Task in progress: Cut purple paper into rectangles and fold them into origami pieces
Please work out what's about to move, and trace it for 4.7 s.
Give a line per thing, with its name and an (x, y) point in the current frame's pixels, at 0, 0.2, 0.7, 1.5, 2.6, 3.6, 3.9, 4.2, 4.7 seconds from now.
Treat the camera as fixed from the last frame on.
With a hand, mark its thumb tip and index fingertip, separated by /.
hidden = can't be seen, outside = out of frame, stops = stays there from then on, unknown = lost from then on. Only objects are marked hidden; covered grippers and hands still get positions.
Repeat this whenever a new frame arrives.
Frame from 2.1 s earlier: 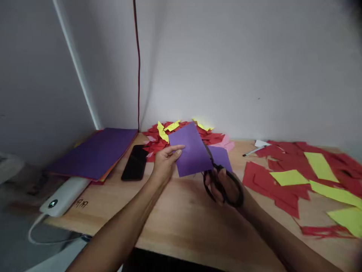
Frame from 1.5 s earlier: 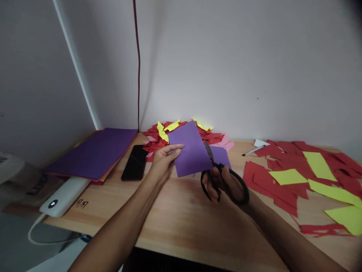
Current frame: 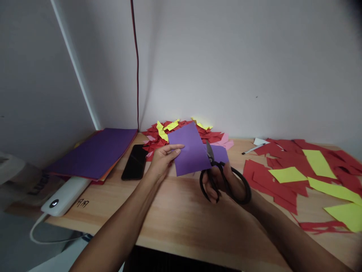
small purple paper rectangle: (189, 150) (190, 151) (188, 149) (194, 153) stops
left hand: (182, 152)/(182, 146) (183, 152)/(183, 148) (181, 150)/(182, 146) (187, 156)/(188, 151) (186, 156)/(186, 151) (187, 157)/(186, 152) (187, 156)/(186, 150) (188, 157)/(186, 144) (189, 157)/(187, 144)
right hand: (226, 162)/(204, 184) (224, 163)/(203, 184) (227, 161)/(206, 184) (227, 161)/(212, 188) (227, 166)/(209, 184) (224, 167)/(211, 184) (222, 166)/(212, 182) (229, 167)/(211, 183) (228, 166)/(219, 191)

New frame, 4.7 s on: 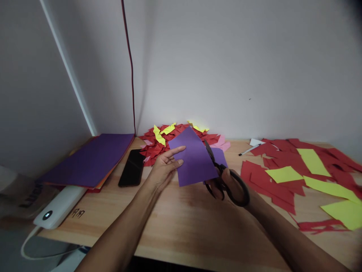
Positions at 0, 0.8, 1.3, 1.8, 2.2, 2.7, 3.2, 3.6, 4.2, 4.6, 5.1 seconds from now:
small purple paper rectangle: (192, 158) (191, 157) (191, 161) (193, 161) (194, 163) (193, 162) (194, 165) (194, 164) (193, 164) (195, 167) (196, 167)
left hand: (186, 161)/(184, 148) (182, 160)/(181, 145) (183, 164)/(183, 145) (185, 166)/(185, 145) (187, 167)/(187, 145) (187, 166)/(185, 145) (188, 169)/(188, 148) (188, 168)/(188, 147) (188, 168)/(188, 147) (190, 171)/(190, 150) (190, 171)/(191, 150)
right hand: (225, 169)/(217, 194) (222, 173)/(211, 190) (224, 176)/(216, 196) (228, 171)/(216, 197) (226, 170)/(220, 199) (223, 168)/(229, 202) (224, 170)/(219, 199) (220, 170)/(223, 196) (220, 171)/(223, 200) (222, 172)/(216, 197) (219, 169)/(223, 197)

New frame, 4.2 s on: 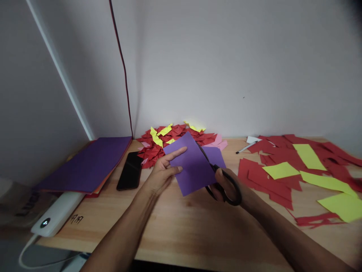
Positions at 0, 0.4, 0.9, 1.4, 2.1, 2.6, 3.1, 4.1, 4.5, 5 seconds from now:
black-handled scissors: (216, 170) (216, 169) (216, 167) (216, 167) (216, 166) (216, 167) (217, 165) (220, 157) (225, 156) (227, 155)
small purple paper rectangle: (190, 165) (192, 167) (193, 168) (195, 172) (196, 171) (197, 172) (198, 172) (197, 176) (207, 167) (212, 166)
left hand: (185, 169)/(185, 148) (186, 172)/(187, 151) (187, 172)/(187, 151) (189, 175)/(191, 155) (190, 176)/(192, 155) (191, 178)/(194, 158) (190, 178)/(193, 157) (189, 179)/(194, 159) (193, 171)/(194, 161) (189, 176)/(197, 169)
right hand: (216, 170)/(221, 199) (218, 171)/(213, 196) (215, 168)/(220, 196) (216, 168)/(207, 189) (214, 164)/(210, 186) (215, 166)/(200, 177) (216, 165)/(207, 179) (208, 166)/(214, 169) (217, 161)/(223, 163) (225, 161)/(229, 162)

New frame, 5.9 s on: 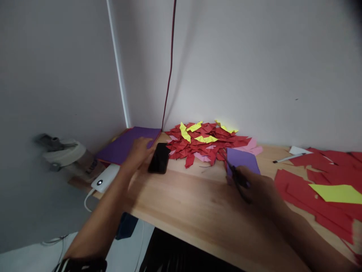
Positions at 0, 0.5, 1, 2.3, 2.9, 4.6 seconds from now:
black-handled scissors: (236, 175) (225, 179) (225, 179) (222, 180) stops
left hand: (153, 147)/(153, 140) (130, 162)/(132, 156) (131, 155)/(133, 158) (141, 157)/(143, 153) (138, 149)/(142, 146) (150, 151)/(147, 144)
right hand: (231, 177)/(236, 181) (224, 184)/(227, 188) stops

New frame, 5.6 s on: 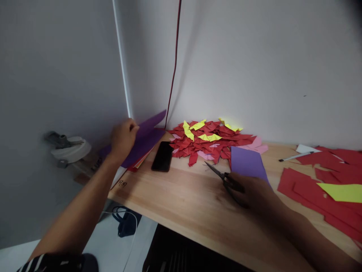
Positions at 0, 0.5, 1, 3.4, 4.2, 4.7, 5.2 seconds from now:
black-handled scissors: (225, 178) (298, 162) hidden hidden (303, 209) stops
large purple paper sheet: (136, 134) (209, 151) (233, 157) (245, 184) (233, 224) (246, 194) (245, 190)
left hand: (140, 128)/(138, 132) (196, 122)/(187, 123) (207, 141)/(199, 142) (207, 155)/(203, 152) (216, 174)/(222, 163) (210, 158)/(214, 163) (217, 165)/(210, 162)
right hand: (227, 183)/(231, 188) (286, 161)/(303, 176) (298, 144)/(263, 161) (271, 167)/(268, 164) (228, 187)/(241, 195) (253, 164)/(255, 173) (251, 163)/(251, 168)

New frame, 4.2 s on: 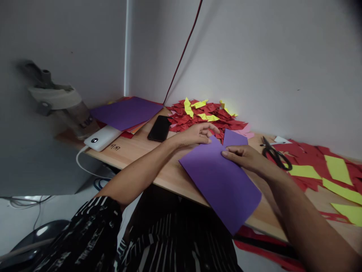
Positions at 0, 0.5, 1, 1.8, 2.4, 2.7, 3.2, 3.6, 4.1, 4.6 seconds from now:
large purple paper sheet: (222, 181) (236, 159) (234, 158) (236, 157) (236, 157) (235, 157) (234, 154) (233, 152) stops
left hand: (213, 143)/(220, 135) (212, 127)/(212, 134) (215, 136)/(208, 135) (209, 129)/(213, 118) (211, 131)/(220, 127) (211, 130)/(219, 128) (213, 128)/(218, 117) (211, 130)/(211, 115) (210, 127)/(207, 123) (214, 131)/(208, 127)
right hand: (222, 154)/(230, 163) (245, 139)/(244, 148) (243, 139)/(240, 144) (247, 135)/(244, 141) (247, 133)/(243, 140) (249, 132)/(244, 140) (254, 133)/(257, 149) stops

